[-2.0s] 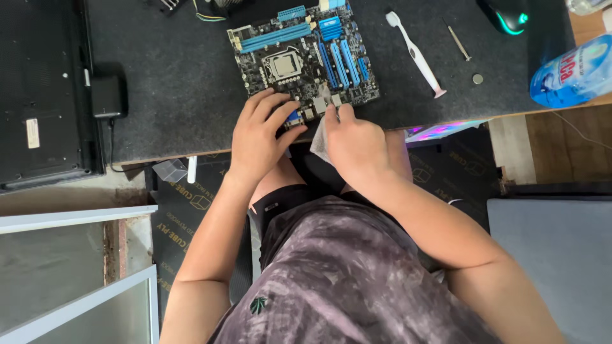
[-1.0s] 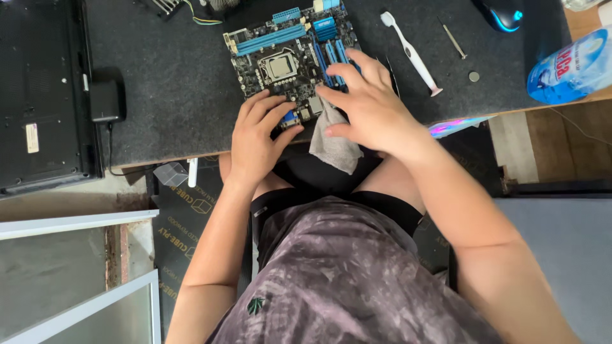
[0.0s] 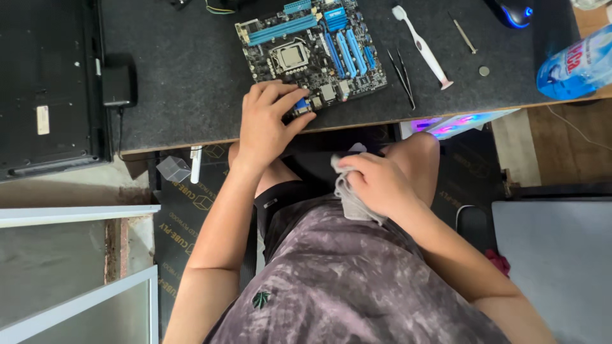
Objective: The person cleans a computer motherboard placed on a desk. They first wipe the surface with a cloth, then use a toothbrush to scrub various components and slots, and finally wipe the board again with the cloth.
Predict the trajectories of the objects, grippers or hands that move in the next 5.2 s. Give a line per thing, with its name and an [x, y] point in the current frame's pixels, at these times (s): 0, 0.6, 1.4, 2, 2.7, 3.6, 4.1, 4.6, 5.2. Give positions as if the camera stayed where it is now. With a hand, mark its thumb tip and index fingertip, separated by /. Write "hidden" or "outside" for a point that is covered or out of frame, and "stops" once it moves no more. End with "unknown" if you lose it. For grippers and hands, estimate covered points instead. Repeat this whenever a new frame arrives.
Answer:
black and blue motherboard: [312, 54] [317, 65] [317, 62] [317, 60] [317, 62] [319, 63] [317, 66] [314, 63] [308, 63]
gray cloth: [355, 189] [345, 87] [342, 95] [297, 82] [333, 95] [351, 121] [381, 131] [385, 179] [311, 126]
left hand: [312, 117]/[306, 95] [305, 127]/[302, 105] [306, 123]/[300, 96] [305, 127]/[270, 69] [303, 126]/[277, 76] [303, 127]/[271, 116] [303, 128]/[270, 122] [318, 128]/[288, 124] [299, 152]/[283, 88]
right hand: [353, 169]/[341, 160] [373, 81]/[331, 72] [342, 74]/[321, 83] [311, 68]/[285, 81] [343, 86]/[313, 99] [368, 117]/[339, 92] [391, 131]/[381, 108] [388, 164]/[377, 133] [315, 138]/[290, 109]

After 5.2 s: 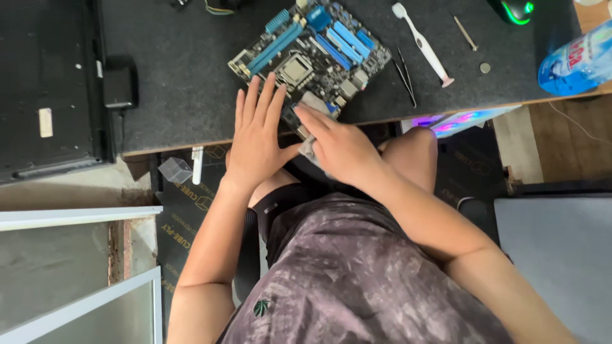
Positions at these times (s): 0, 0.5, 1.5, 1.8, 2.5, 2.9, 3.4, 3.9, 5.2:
gray cloth: [314, 124] [347, 180] [329, 131] [314, 126] [355, 197] [331, 178] [327, 191] [315, 181] [344, 78]
left hand: [301, 150]/[285, 86] [301, 144]/[283, 86] [303, 133]/[279, 83] [280, 128]/[280, 84] [332, 207]/[337, 169] [312, 178]/[312, 180] [323, 181]/[323, 179] [299, 166]/[313, 175] [320, 129]/[302, 124]
right hand: [318, 136]/[293, 107] [351, 165]/[330, 124] [309, 150]/[300, 101] [306, 154]/[298, 92] [363, 185]/[352, 134] [375, 212]/[357, 160] [333, 180]/[335, 173] [305, 195]/[302, 171] [329, 81]/[334, 81]

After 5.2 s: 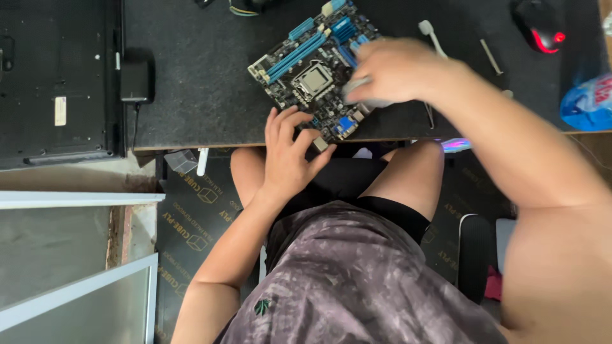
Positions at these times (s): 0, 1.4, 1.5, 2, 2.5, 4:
gray cloth: [363, 94] [316, 81] [311, 81] [331, 72] [311, 88] [342, 63]
right hand: [348, 96]/[353, 95] [305, 84]/[302, 76] [311, 94]/[299, 81] [328, 83]/[317, 66] [313, 107]/[301, 91] [334, 48]/[335, 39]

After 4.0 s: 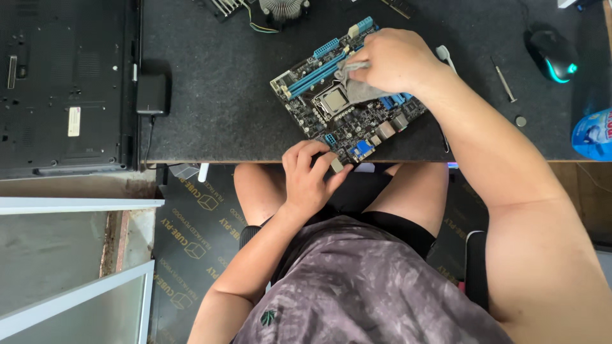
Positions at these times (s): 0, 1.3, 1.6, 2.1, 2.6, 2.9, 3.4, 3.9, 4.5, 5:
black and blue motherboard: [351, 94] [354, 95] [353, 94] [360, 95] [367, 98] stops
gray cloth: [359, 84] [381, 105] [393, 70] [409, 101] [395, 115] [392, 118] [397, 130] [377, 108] [360, 101] [385, 90]
right hand: [352, 70]/[352, 61] [359, 81]/[388, 96] [378, 39]/[375, 41] [379, 74]/[382, 85] [381, 89]/[391, 89] [378, 97]/[389, 95] [374, 116]/[382, 108] [368, 111]/[364, 93] [354, 95]/[357, 80] [368, 66]/[376, 69]

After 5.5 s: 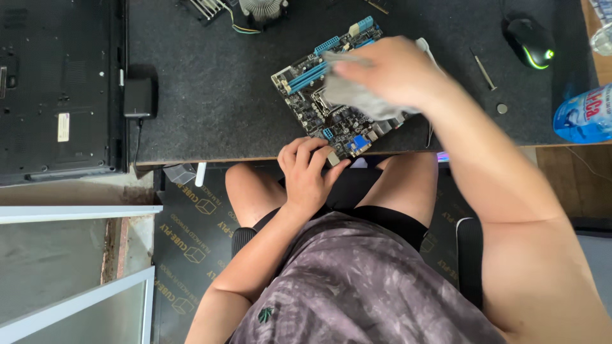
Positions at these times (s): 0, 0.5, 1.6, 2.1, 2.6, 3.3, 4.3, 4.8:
black and blue motherboard: [351, 91] [351, 92] [345, 95] [340, 94] stops
gray cloth: [356, 93] [317, 120] [420, 109] [465, 148] [372, 159] [370, 163] [358, 164] [383, 157]
left hand: [348, 159]/[331, 150] [347, 163]/[331, 152] [302, 112]/[285, 74] [311, 155]/[301, 128] [335, 158]/[325, 147] [338, 158]/[325, 148] stops
right hand: [337, 67]/[340, 57] [295, 108]/[305, 103] [430, 111]/[438, 73] [477, 140]/[486, 121] [380, 155]/[376, 137] [377, 158]/[375, 140] [359, 144]/[351, 137] [389, 133]/[382, 126]

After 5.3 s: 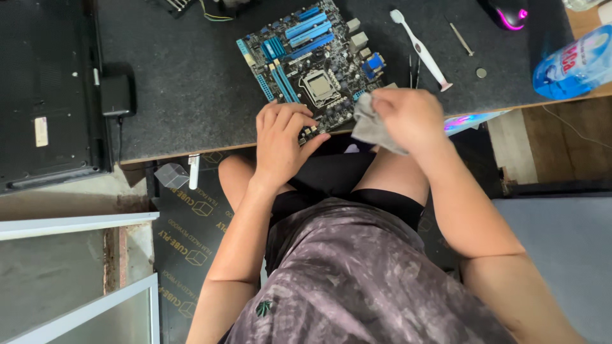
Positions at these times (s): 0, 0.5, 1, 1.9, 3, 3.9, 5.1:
gray cloth: [375, 124] [365, 124] [372, 126] [336, 141] [354, 138] [327, 100] [296, 88]
left hand: [327, 135]/[312, 126] [328, 137]/[313, 127] [329, 135]/[313, 126] [320, 140]/[312, 124] [326, 136]/[313, 124] [308, 132]/[274, 75] [313, 142]/[255, 73]
right hand: [377, 101]/[373, 94] [371, 124]/[369, 110] [381, 117]/[376, 107] [342, 140]/[331, 130] [367, 140]/[356, 123] [321, 93]/[313, 102] [278, 81]/[275, 87]

